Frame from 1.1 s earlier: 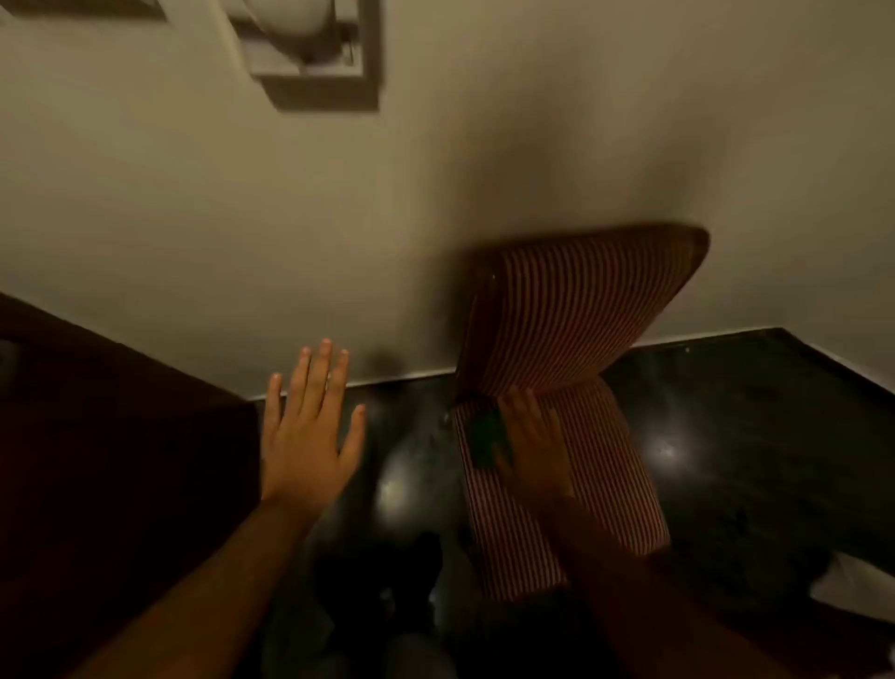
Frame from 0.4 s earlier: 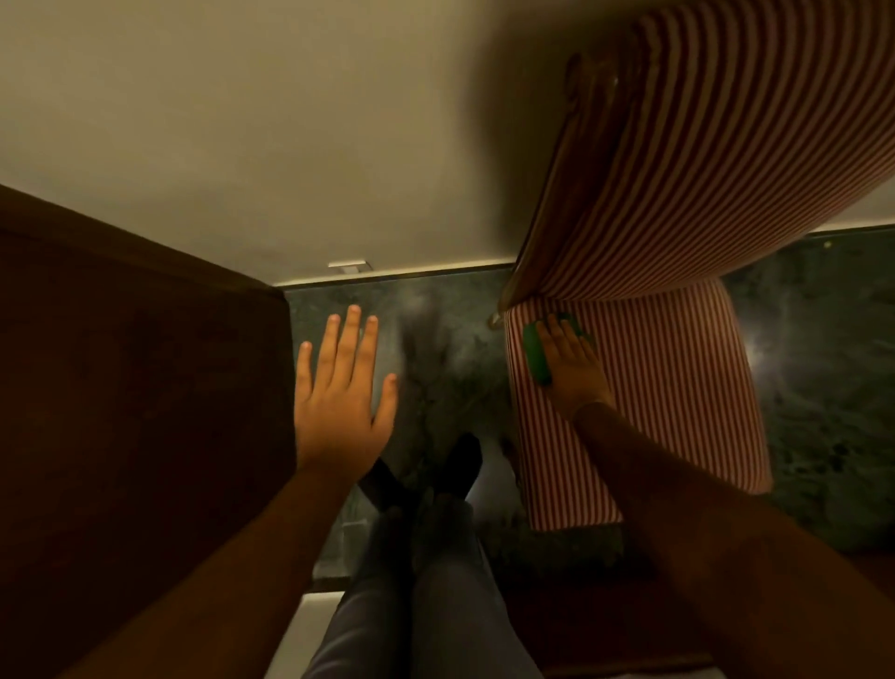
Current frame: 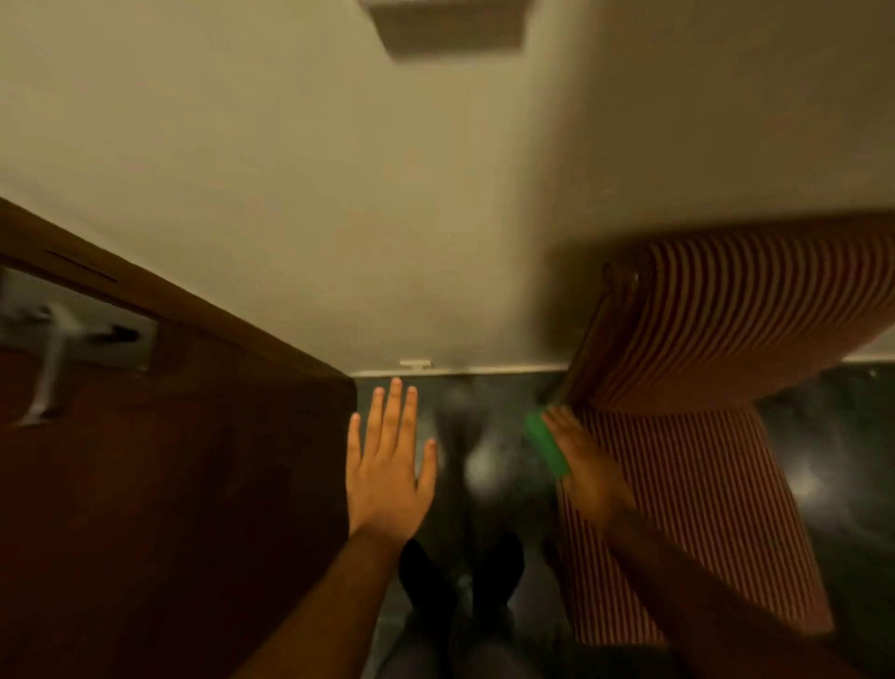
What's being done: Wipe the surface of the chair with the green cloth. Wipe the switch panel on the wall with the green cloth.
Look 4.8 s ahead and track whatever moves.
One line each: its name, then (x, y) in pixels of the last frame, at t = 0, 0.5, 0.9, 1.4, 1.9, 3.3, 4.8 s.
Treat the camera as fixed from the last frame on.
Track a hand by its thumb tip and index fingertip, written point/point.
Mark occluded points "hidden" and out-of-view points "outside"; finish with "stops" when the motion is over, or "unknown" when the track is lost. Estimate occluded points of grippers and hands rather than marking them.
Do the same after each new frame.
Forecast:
green cloth: (550, 442) (233, 107) outside outside outside outside outside
left hand: (427, 437)/(401, 384) outside unknown
right hand: (574, 470)/(548, 413) (299, 195)/outside outside (251, 29)/outside (220, 22)/outside (146, 4)/outside (75, 1)/outside

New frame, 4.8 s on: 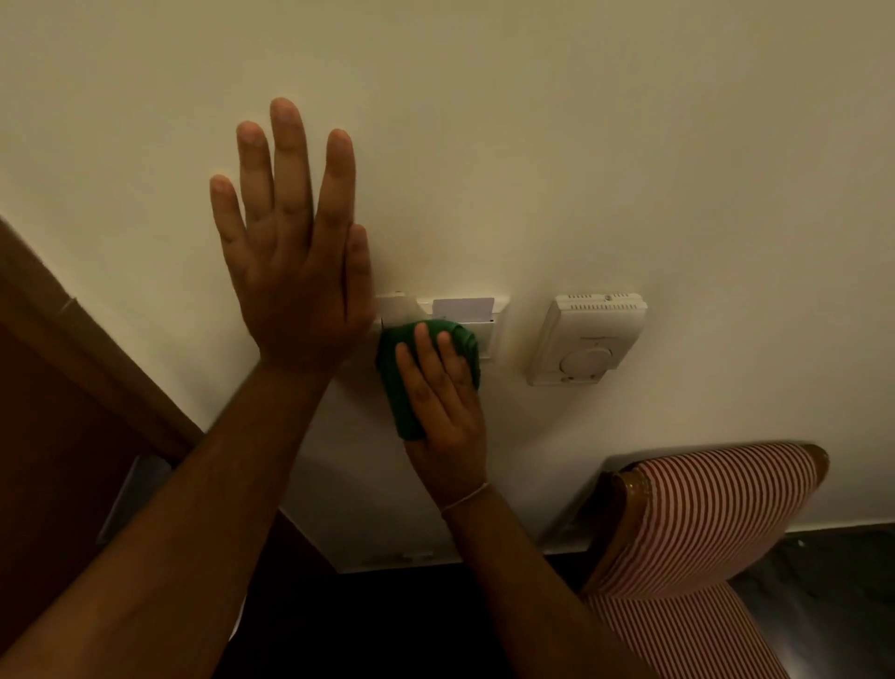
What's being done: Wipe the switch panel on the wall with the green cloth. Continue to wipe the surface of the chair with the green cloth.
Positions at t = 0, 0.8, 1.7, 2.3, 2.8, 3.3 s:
green cloth: (424, 372) (480, 380) (487, 404) (664, 534) (671, 663) (642, 677)
left hand: (336, 217)/(300, 135) (337, 221)/(299, 134) (311, 373)/(241, 284) (491, 576)/(468, 508) outside/(536, 622) (532, 674)/(522, 623)
right hand: (403, 379)/(417, 340) (460, 389)/(484, 352) (471, 421)/(479, 364) (671, 572)/(651, 518) outside/(652, 642) outside/(616, 652)

